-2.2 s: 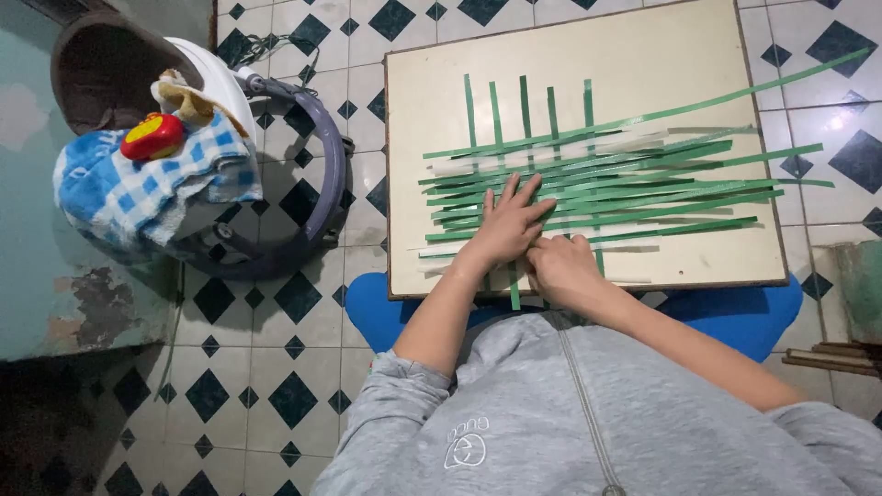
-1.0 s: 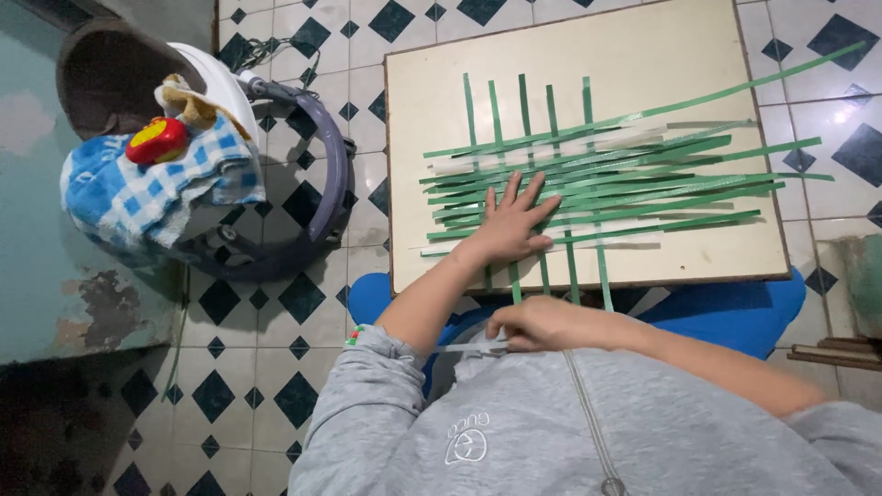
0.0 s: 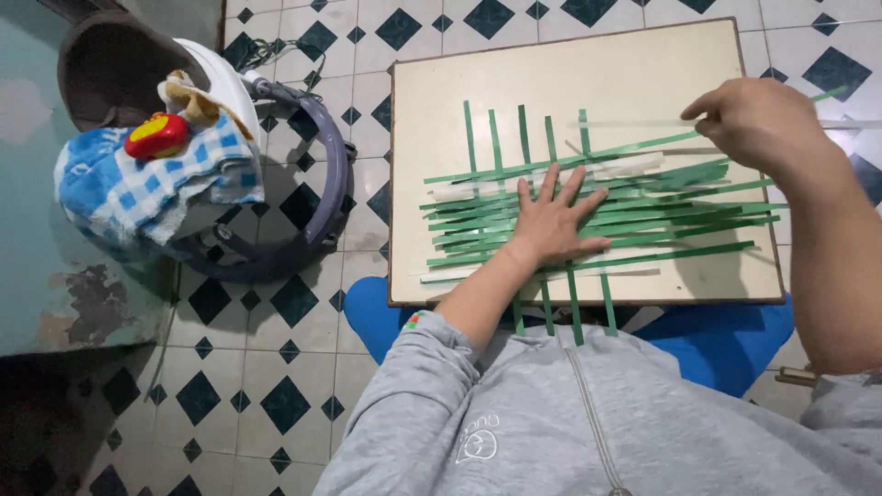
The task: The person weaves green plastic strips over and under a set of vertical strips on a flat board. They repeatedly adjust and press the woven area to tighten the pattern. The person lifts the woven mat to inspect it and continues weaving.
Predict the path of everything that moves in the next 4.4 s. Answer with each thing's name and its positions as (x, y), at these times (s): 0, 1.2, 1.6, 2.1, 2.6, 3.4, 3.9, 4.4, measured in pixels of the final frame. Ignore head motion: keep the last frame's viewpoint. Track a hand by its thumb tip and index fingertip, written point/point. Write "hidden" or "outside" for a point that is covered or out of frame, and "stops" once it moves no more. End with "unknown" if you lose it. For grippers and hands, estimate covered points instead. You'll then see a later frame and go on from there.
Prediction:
translucent white plastic strip: (717, 124) (695, 126) (665, 139) (654, 134) (642, 139) (629, 141) (629, 137) (628, 146)
right hand: (703, 117)/(688, 122) (572, 142)/(564, 141) (572, 137)/(567, 130) (581, 146)/(574, 143) (573, 144)/(576, 142) (542, 142)/(542, 136) (567, 143)/(566, 144) (598, 118)/(588, 110)

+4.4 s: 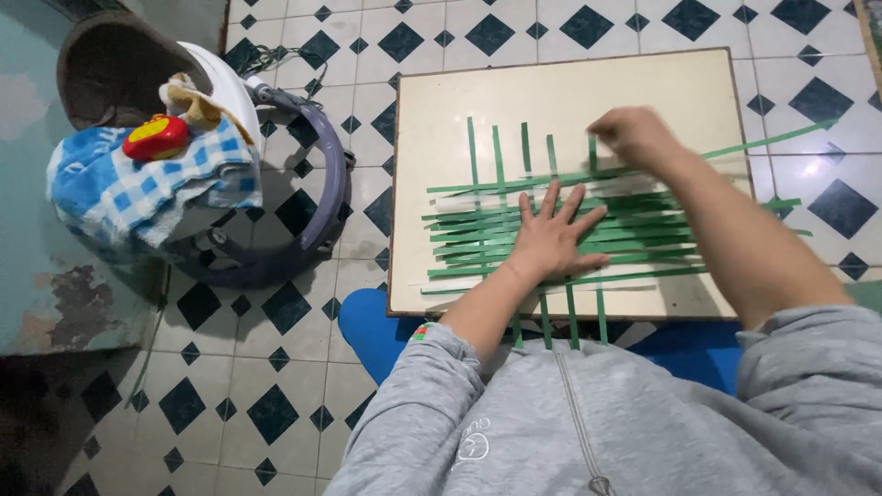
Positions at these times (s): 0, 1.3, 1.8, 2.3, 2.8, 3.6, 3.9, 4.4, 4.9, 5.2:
right hand: (599, 141)/(589, 133) (592, 135)/(590, 131) (615, 181)/(608, 167) (608, 179)/(604, 170) (536, 167)/(524, 166) (530, 162)/(532, 158) (532, 168)/(532, 156) (536, 166)/(536, 157) (536, 162)/(536, 155) (570, 142)/(566, 135)

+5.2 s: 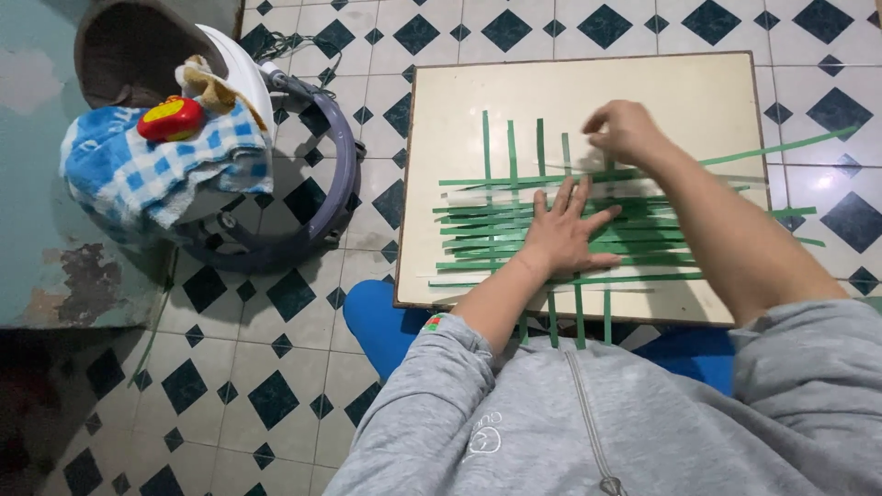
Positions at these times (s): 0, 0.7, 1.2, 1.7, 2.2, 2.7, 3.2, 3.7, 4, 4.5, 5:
translucent white plastic strip: (637, 169) (637, 172) (636, 173) (632, 175) (626, 179) (622, 183) (616, 183) (617, 181) (613, 184) stops
left hand: (623, 261)/(617, 211) (622, 262)/(619, 214) (624, 264)/(616, 210) (627, 264)/(616, 213) (623, 264)/(601, 226) (624, 269)/(589, 232) (628, 267)/(619, 219) stops
right hand: (590, 142)/(585, 135) (562, 159)/(556, 157) (535, 172)/(533, 174) (540, 169)/(542, 169) (518, 176)/(520, 176) (502, 181)/(500, 180) (597, 142)/(596, 140) (677, 163)/(675, 159) (650, 167)/(647, 167) (614, 161)/(616, 159) (586, 174)/(588, 174)

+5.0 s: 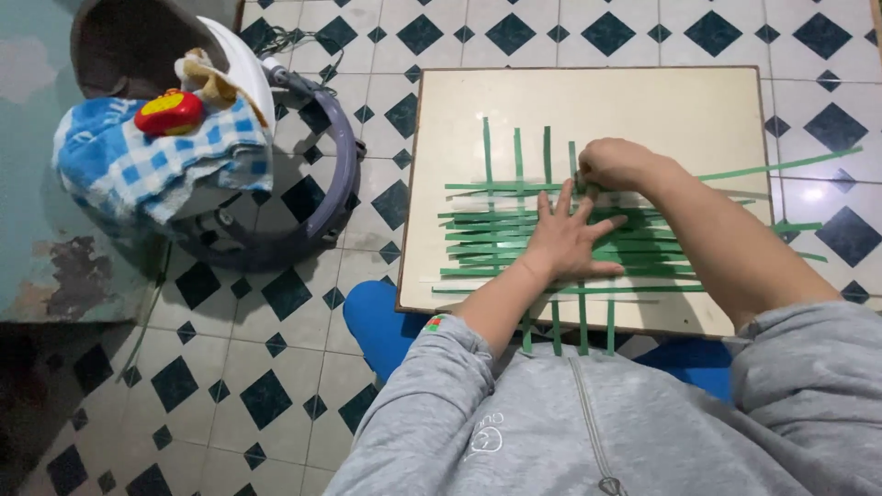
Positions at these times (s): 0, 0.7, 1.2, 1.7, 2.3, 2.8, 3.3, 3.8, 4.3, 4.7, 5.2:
left hand: (625, 273)/(623, 224) (636, 275)/(626, 223) (619, 267)/(620, 220) (556, 213)/(539, 186) (558, 216)/(555, 188) (567, 220)/(564, 189) (567, 212)/(570, 183) (565, 213)/(576, 191) (591, 283)/(586, 239) (589, 278)/(584, 229) (419, 259)/(415, 249)
right hand: (591, 181)/(593, 182) (546, 181)/(536, 195) (561, 178)/(542, 177) (675, 142)/(658, 136) (616, 186)/(613, 182) (569, 310)/(548, 247) (545, 297)/(535, 266) (547, 295)/(535, 265) (603, 292)/(605, 253) (577, 293)/(576, 249) (618, 334)/(618, 325)

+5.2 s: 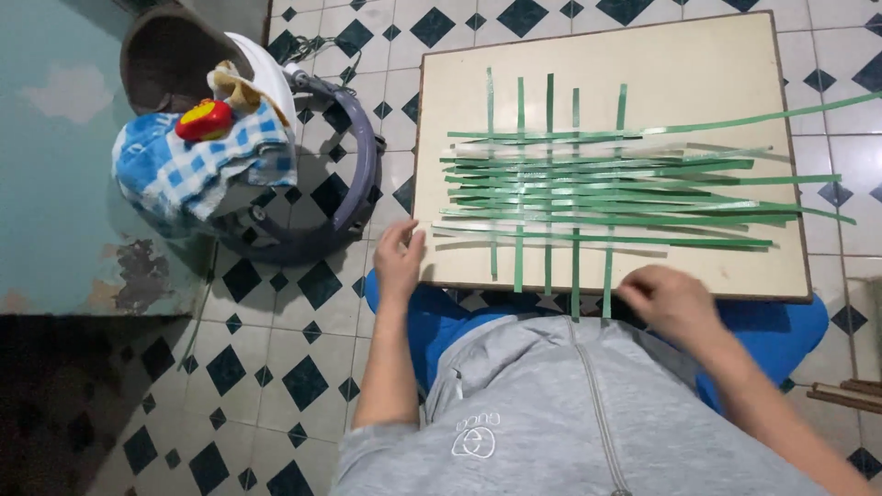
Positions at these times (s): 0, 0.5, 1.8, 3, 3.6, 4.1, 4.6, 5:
woven mat of green and white strips: (575, 190) (575, 190) (575, 190) (588, 186) (575, 197) (561, 183) (554, 183) (539, 203)
left hand: (420, 230)/(417, 222) (388, 286)/(383, 276) (497, 277)/(486, 229) (547, 163)/(514, 127) (551, 173)/(532, 136) (530, 168)/(506, 133) (511, 147)/(487, 115) (479, 167)/(478, 154)
right hand: (619, 293)/(621, 285) (584, 305)/(581, 276) (543, 246)/(545, 194) (574, 199)/(589, 157) (559, 198)/(567, 156) (548, 285)/(546, 240) (563, 266)/(565, 236) (552, 180)/(543, 145)

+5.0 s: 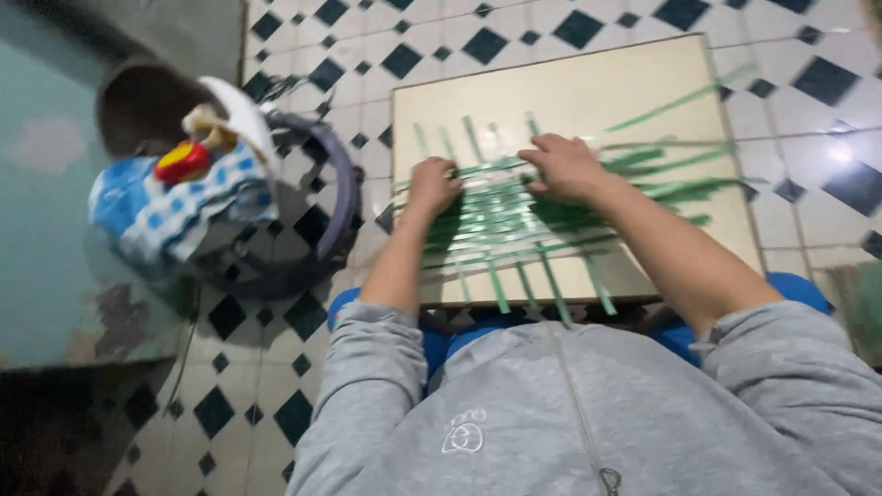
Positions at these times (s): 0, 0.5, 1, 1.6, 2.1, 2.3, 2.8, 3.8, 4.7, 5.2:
woven mat of green and white strips: (521, 211) (543, 213) (553, 205) stops
left hand: (461, 180)/(458, 167) (464, 195)/(459, 158) (477, 195)/(471, 159) (480, 309)/(462, 308) (488, 303)/(475, 310) (489, 299)/(475, 310) (477, 263)/(480, 193) (484, 273)/(476, 229) (485, 233)/(482, 234) (500, 262)/(494, 245)
right hand: (531, 188)/(520, 155) (510, 237)/(505, 193) (513, 236)/(516, 189) (538, 254)/(535, 206) (518, 251)/(519, 208) (518, 251)/(520, 208) (550, 273)/(528, 203) (492, 246)/(492, 243) unknown

